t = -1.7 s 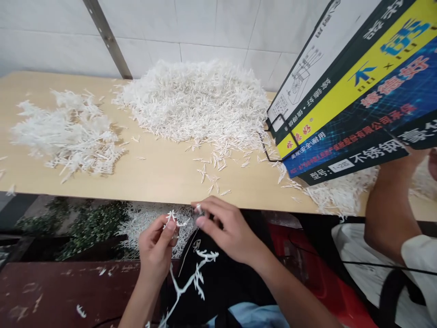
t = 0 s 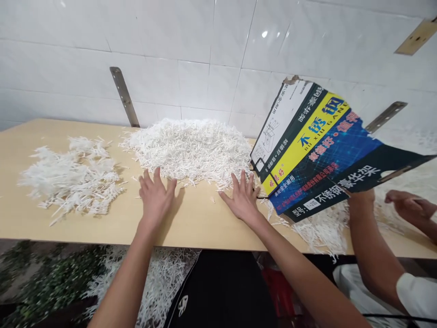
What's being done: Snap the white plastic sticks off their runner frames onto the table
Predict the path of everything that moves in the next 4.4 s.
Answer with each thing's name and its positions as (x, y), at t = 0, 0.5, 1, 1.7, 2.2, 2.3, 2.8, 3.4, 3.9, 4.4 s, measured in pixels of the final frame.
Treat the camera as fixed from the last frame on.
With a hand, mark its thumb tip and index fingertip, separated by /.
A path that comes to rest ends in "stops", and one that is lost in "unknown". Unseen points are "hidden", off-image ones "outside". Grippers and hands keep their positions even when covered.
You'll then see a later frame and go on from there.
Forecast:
handful of loose white plastic sticks: (224, 187) (207, 164) (199, 114) hidden hidden hidden hidden hidden hidden hidden
white plastic runner frame with sticks: hidden hidden hidden hidden hidden hidden (121, 191) (126, 193) (175, 198) (200, 200)
right hand: (221, 190)/(233, 172) (203, 166)/(202, 166) (199, 114)/(198, 112) (211, 128)/(210, 124) (198, 192)/(191, 198) (201, 194)/(194, 200) (149, 193)/(151, 203) (151, 192)/(143, 193) (197, 194)/(198, 197) (221, 194)/(225, 180)

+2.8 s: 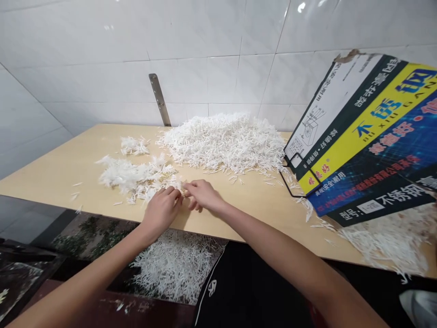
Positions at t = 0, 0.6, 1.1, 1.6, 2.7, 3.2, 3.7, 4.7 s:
white plastic runner frame with sticks: (163, 182) (166, 184) (207, 191) (231, 195) (235, 175) (267, 204) (249, 240) (250, 217)
left hand: (181, 197)/(180, 201) (158, 190)/(160, 171) (146, 177)/(152, 178) (205, 195)/(208, 191) (241, 181)/(237, 178) (217, 176)/(218, 181) (233, 188)/(230, 189) (250, 196)/(243, 190)
right hand: (185, 185)/(186, 195) (186, 184)/(180, 185) (228, 189)/(229, 192) (254, 189)/(257, 176) (243, 166)/(241, 167) (280, 194)/(278, 196) (293, 244)/(279, 244) (252, 191)/(242, 180)

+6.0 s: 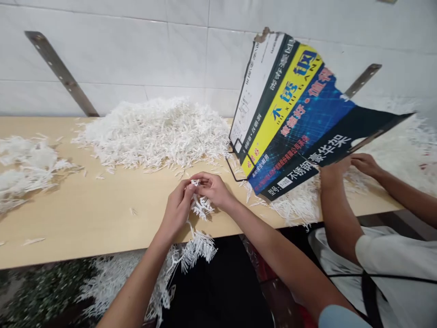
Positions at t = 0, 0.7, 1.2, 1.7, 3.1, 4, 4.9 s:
left hand: (197, 184)/(200, 185) (201, 189)/(196, 204) (202, 192)/(197, 204) (200, 192)/(194, 206) (203, 189)/(198, 203) (201, 189)/(197, 202) (201, 188)/(199, 199)
right hand: (190, 189)/(192, 179) (197, 186)/(198, 185) (204, 182)/(202, 186) (211, 171)/(208, 178) (205, 179)/(204, 188) (201, 182)/(201, 188) (207, 172)/(211, 187)

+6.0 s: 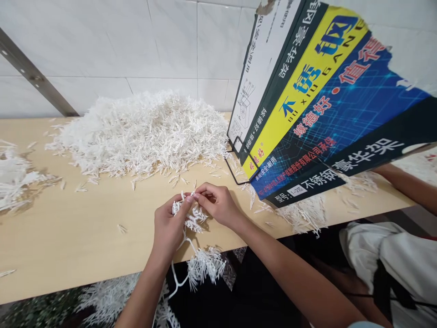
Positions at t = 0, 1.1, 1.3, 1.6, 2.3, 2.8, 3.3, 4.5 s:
white plastic runner frame with sticks: (195, 244) (197, 248) (184, 241) (192, 246) (189, 241) (190, 243) (191, 244) (195, 248)
left hand: (193, 195)/(193, 196) (192, 203)/(191, 211) (172, 195)/(173, 202) (195, 198)/(189, 189) (187, 196)/(186, 208) (188, 194)/(188, 188) (187, 195)/(188, 192) (203, 203)/(200, 206)
right hand: (194, 196)/(194, 198) (196, 209)/(199, 210) (203, 207)/(205, 209) (202, 195)/(201, 194) (201, 204)/(200, 210) (245, 277)/(230, 276) (205, 203)/(198, 199) (201, 197)/(201, 201)

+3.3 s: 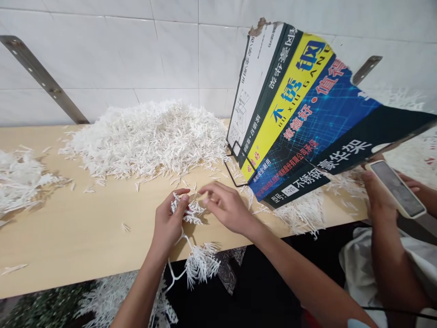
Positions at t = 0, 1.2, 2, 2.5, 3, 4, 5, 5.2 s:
left hand: (188, 195)/(189, 193) (203, 204)/(200, 207) (201, 205)/(199, 216) (200, 205)/(197, 215) (201, 205)/(200, 215) (200, 203)/(200, 212) (198, 206)/(198, 216) (200, 205)/(200, 215)
right hand: (204, 203)/(198, 199) (201, 198)/(201, 202) (197, 200)/(195, 200) (209, 187)/(212, 198) (199, 206)/(196, 197) (199, 204)/(196, 200) (206, 188)/(207, 197) (199, 206)/(199, 205)

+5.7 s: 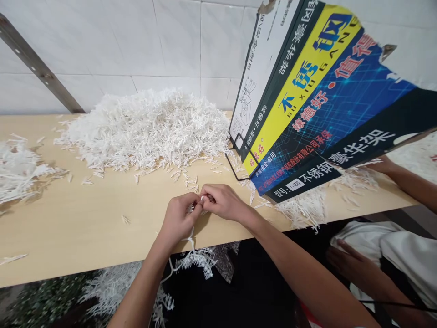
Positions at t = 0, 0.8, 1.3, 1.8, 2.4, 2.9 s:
white plastic runner frame with sticks: (193, 241) (194, 240) (194, 244) (193, 243) (191, 240) (196, 275)
left hand: (201, 203)/(202, 210) (200, 196)/(201, 203) (209, 204)/(201, 217) (205, 201)/(199, 214) (195, 193)/(191, 206) (197, 211)/(196, 218)
right hand: (204, 200)/(204, 202) (202, 193)/(197, 191) (212, 179)/(213, 185) (202, 195)/(204, 201) (195, 209)/(195, 204) (204, 214)/(203, 200)

